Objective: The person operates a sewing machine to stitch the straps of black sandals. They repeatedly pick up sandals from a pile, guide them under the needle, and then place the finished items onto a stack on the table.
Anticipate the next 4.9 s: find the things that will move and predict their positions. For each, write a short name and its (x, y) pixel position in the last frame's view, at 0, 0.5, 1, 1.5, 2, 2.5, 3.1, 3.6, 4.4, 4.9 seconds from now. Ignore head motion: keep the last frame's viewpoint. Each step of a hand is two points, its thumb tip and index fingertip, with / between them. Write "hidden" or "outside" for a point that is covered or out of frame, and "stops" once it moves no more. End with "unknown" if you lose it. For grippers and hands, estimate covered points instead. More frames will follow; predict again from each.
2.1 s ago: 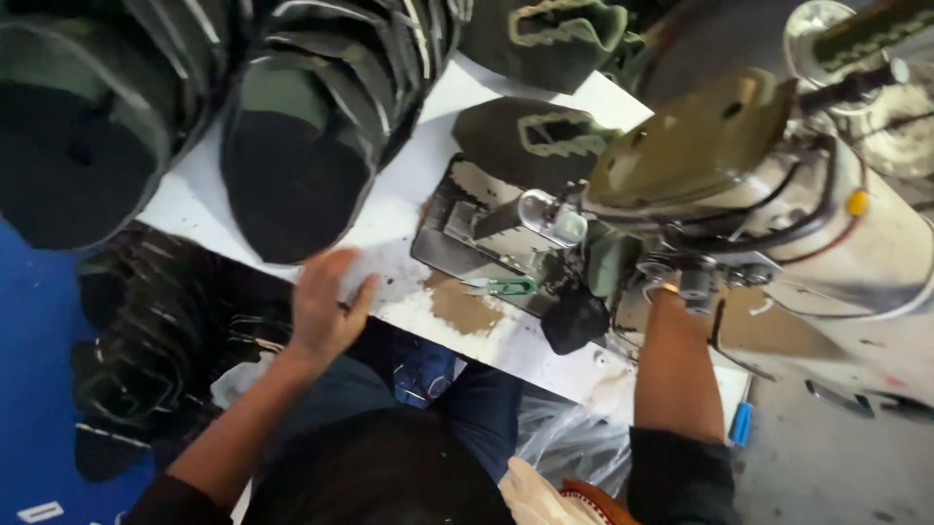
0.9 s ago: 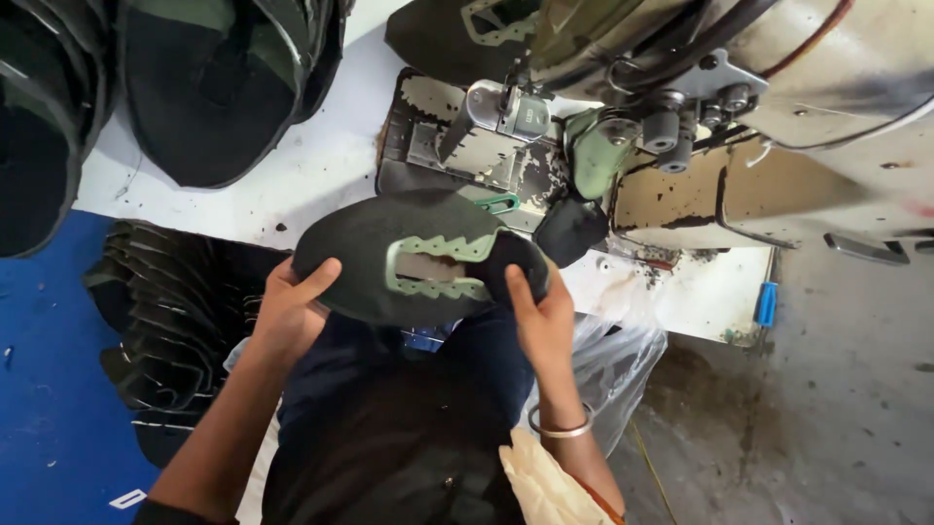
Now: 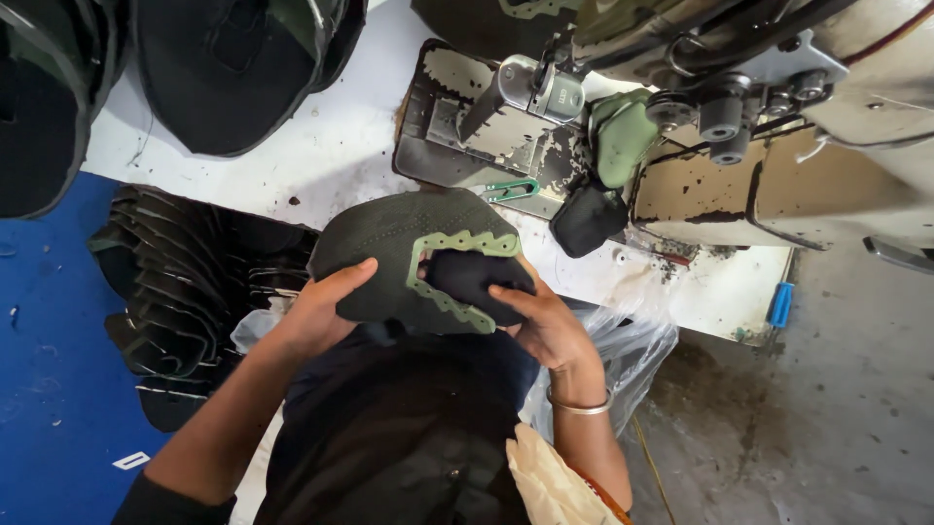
dark shoe upper with green eyelet trim: (413, 261) (421, 263) (426, 264) (441, 264) (532, 150) (531, 109) (527, 111) (524, 98) (540, 82) (546, 73)
black and green shoe tongue: (479, 280) (473, 277) (472, 278) (486, 287) (576, 194) (569, 152) (560, 144) (560, 129) (573, 112) (578, 108)
left hand: (371, 263)/(403, 249) (377, 264)/(404, 251) (386, 264)/(408, 243) (404, 263)/(418, 241) (492, 151)/(500, 126) (496, 93)/(504, 74) (506, 150)/(504, 121) (513, 148)/(505, 129) (521, 116)/(509, 75) (523, 113)/(507, 75)
right hand: (497, 291)/(491, 249) (490, 277)/(480, 253) (490, 271)/(474, 254) (529, 265)/(499, 258) (645, 185)/(597, 169) (670, 134)/(615, 116) (635, 166)/(621, 143) (812, 245)/(831, 258) (820, 237)/(854, 246) unknown

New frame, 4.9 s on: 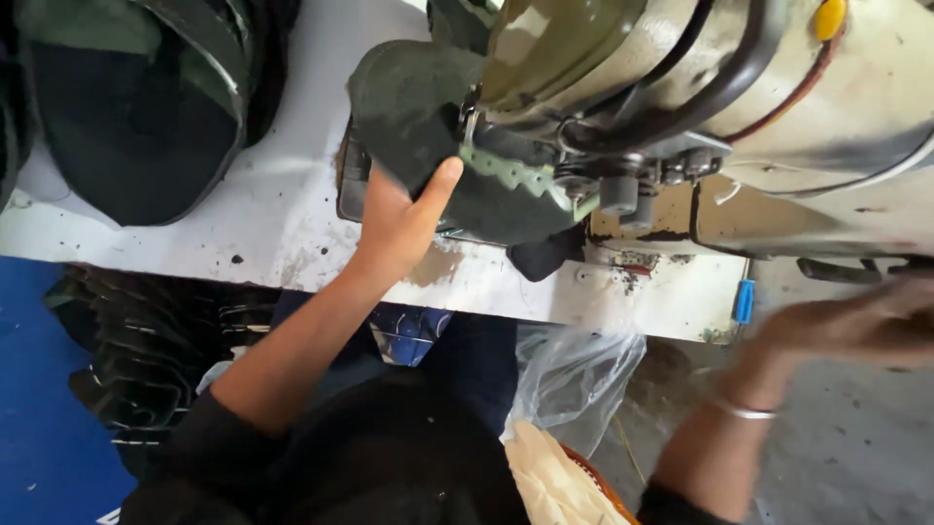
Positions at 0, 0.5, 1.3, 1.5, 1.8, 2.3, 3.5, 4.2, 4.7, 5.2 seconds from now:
dark shoe upper with green eyelet trim: (452, 143) (467, 160) (425, 24) (397, 57) stops
dark shoe upper with green eyelet trim: outside outside outside outside outside outside (358, 314) (341, 341) (353, 362) (362, 368)
black and green shoe tongue: (558, 184) (558, 184) (558, 184) (558, 184) (565, 154) (536, 292) (457, 337) (413, 350) (410, 371) (409, 383)
left hand: (454, 161)/(435, 122) (449, 118)/(458, 105) (424, 67)/(372, 32) (397, 158)/(369, 120) (225, 271)/(187, 251) outside (311, 297)/(346, 270) (312, 327)/(348, 300) (318, 352)/(348, 326) (320, 350)/(347, 327)

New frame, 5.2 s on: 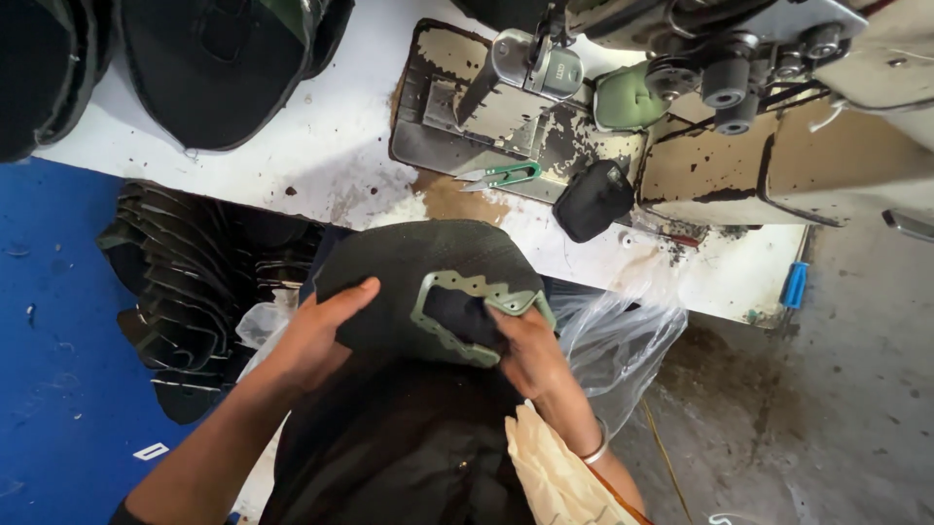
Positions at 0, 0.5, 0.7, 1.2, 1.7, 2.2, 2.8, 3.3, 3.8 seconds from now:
dark shoe upper with green eyelet trim: (423, 292) (431, 287) (428, 274) (424, 262) (419, 280) (418, 285) (423, 284) (463, 253) (508, 113)
black and green shoe tongue: (464, 315) (479, 321) (500, 317) (525, 299) (482, 305) (465, 304) (471, 306) (510, 281) (571, 121)
left hand: (373, 286)/(396, 269) (370, 268)/(386, 248) (369, 263)/(384, 242) (362, 261)/(383, 240) (375, 290)/(400, 274) (377, 300)/(400, 279) (386, 304)/(402, 278) (418, 256)/(433, 241) (472, 105)/(483, 86)
right hand: (494, 306)/(484, 286) (495, 315)/(494, 286) (495, 316)/(499, 287) (535, 303)/(525, 284) (509, 305)/(494, 283) (499, 302)/(485, 275) (519, 292)/(491, 289) (559, 273)/(532, 260) (626, 141)/(600, 127)

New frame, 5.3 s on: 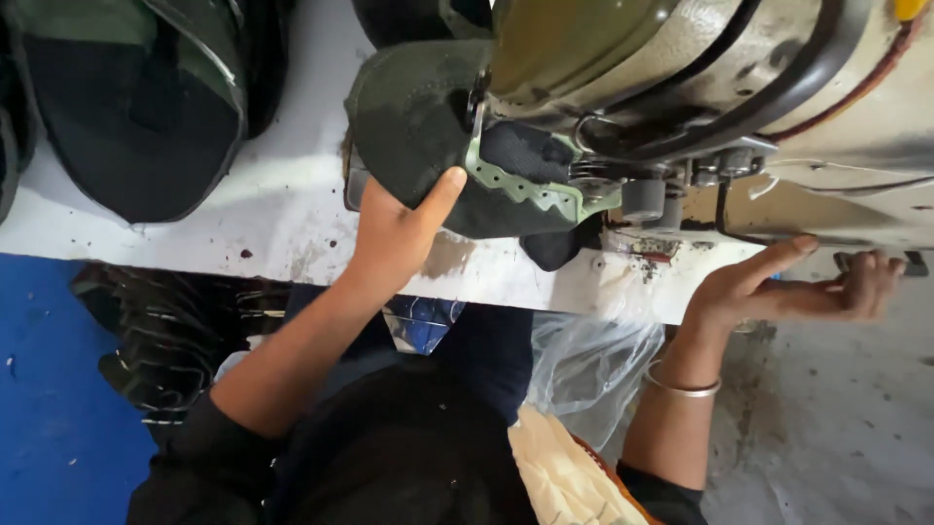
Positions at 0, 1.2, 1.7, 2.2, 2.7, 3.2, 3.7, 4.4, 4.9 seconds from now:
dark shoe upper with green eyelet trim: (460, 143) (465, 126) (421, 5) outside outside stops
dark shoe upper with green eyelet trim: (131, 109) (131, 109) (131, 109) (131, 109) (131, 109) (104, 174) (376, 279) (387, 294) (396, 301)
black and green shoe tongue: (525, 152) (530, 105) hidden hidden hidden hidden hidden hidden hidden
black and green shoe tongue: (558, 246) (558, 246) (558, 246) (558, 246) (563, 235) (547, 313) (521, 315) (450, 331) (447, 328)
left hand: (456, 184)/(454, 160) (452, 99)/(442, 69) (431, 22)/(443, 37) (417, 4)/outside (261, 190)/(182, 150) (53, 309)/(39, 283) (291, 288)/(303, 267) (326, 302)/(371, 286) (336, 297)/(374, 279)

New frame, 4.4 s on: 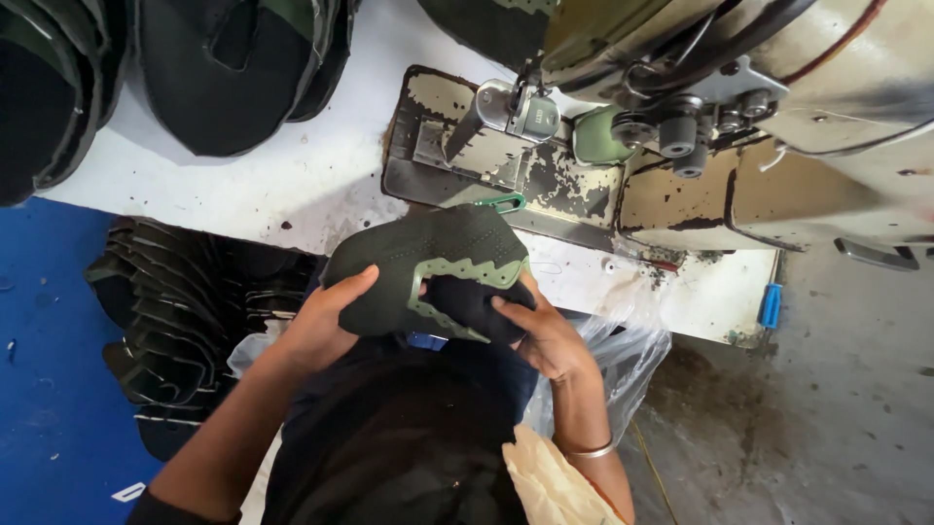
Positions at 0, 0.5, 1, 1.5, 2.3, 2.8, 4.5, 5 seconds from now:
dark shoe upper with green eyelet trim: (423, 271) (431, 278) (439, 276) (503, 181) (493, 127) (492, 125) (510, 115) (481, 18)
black and green shoe tongue: (479, 305) (476, 301) (480, 297) (560, 197) (554, 139) (550, 117) (567, 104) hidden
left hand: (372, 269)/(409, 265) (380, 268)/(411, 260) (393, 266)/(417, 255) (459, 155)/(475, 144) (497, 165)/(493, 136) (495, 163)/(487, 137) (501, 92)/(499, 94) (485, 30)/(490, 38)
right hand: (498, 302)/(497, 261) (496, 295)/(485, 269) (513, 281)/(493, 269) (605, 198)/(575, 187) (622, 184)/(618, 173) (741, 251)/(766, 255) unknown

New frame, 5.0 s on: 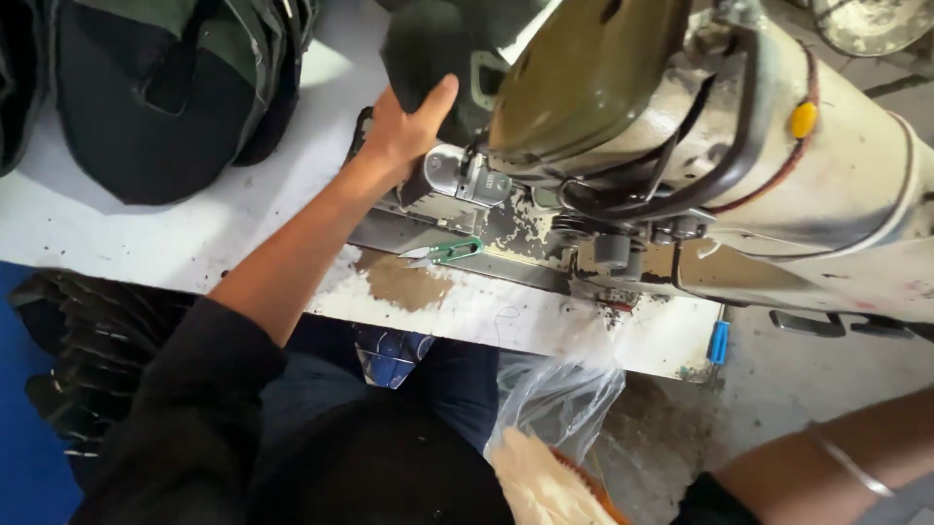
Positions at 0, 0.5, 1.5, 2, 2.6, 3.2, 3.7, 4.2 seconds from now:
dark shoe upper with green eyelet trim: (445, 66) (433, 82) outside stops
bunch of green and black shoe tongues: hidden hidden hidden hidden hidden hidden (561, 402) (588, 263)
left hand: (448, 82)/(455, 83) (423, 117)/(405, 95) (456, 119)/(456, 122) (392, 247)/(389, 235) (395, 244)/(396, 234) (403, 244)/(403, 236) (399, 251)/(403, 248) (400, 254)/(405, 247)

